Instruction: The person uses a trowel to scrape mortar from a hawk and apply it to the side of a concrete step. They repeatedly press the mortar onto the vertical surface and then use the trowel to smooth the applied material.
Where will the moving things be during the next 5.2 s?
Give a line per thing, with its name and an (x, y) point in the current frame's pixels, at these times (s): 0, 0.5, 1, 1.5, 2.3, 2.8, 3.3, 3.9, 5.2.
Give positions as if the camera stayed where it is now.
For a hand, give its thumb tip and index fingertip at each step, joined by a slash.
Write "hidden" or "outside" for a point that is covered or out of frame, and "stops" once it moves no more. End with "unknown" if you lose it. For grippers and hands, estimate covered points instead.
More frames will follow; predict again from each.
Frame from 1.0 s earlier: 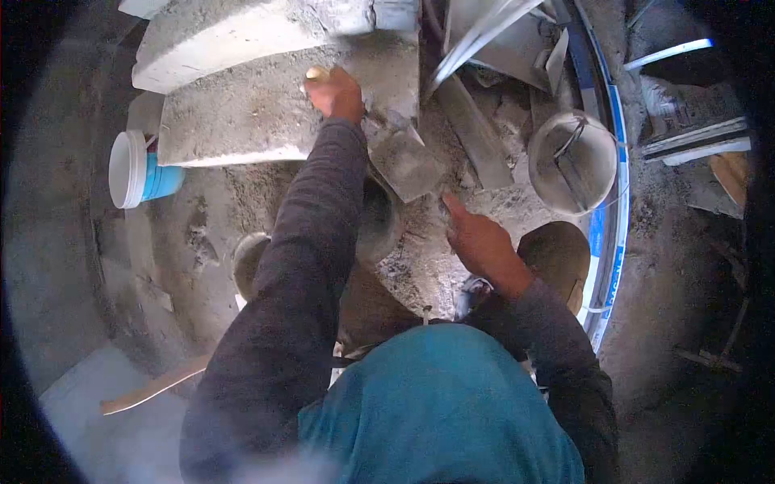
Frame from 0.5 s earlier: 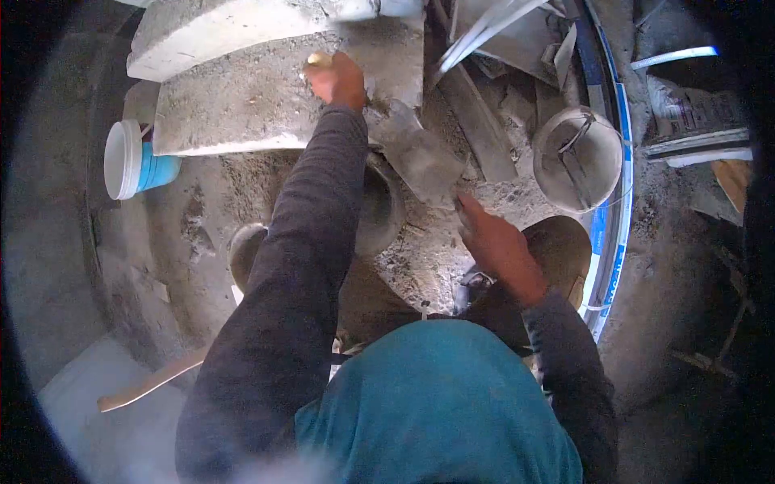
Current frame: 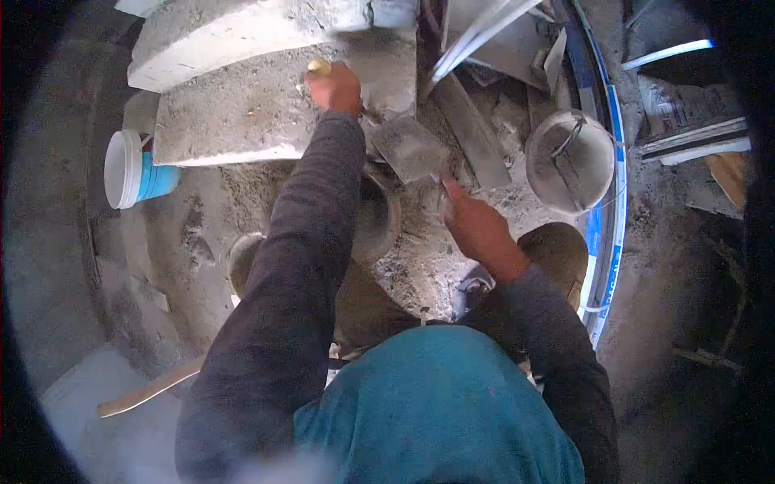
pointed trowel with wooden handle: (368, 120) (373, 124) outside hidden hidden hidden hidden hidden hidden
rectangular metal trowel (hawk): (412, 150) (472, 159) (564, 225) hidden hidden hidden hidden hidden hidden
left hand: (341, 59)/(320, 65) (298, 52)/(312, 55) (140, 48)/(203, 10) unknown
right hand: (455, 217)/(454, 180) (481, 234)/(495, 202) (496, 309)/(511, 281) unknown

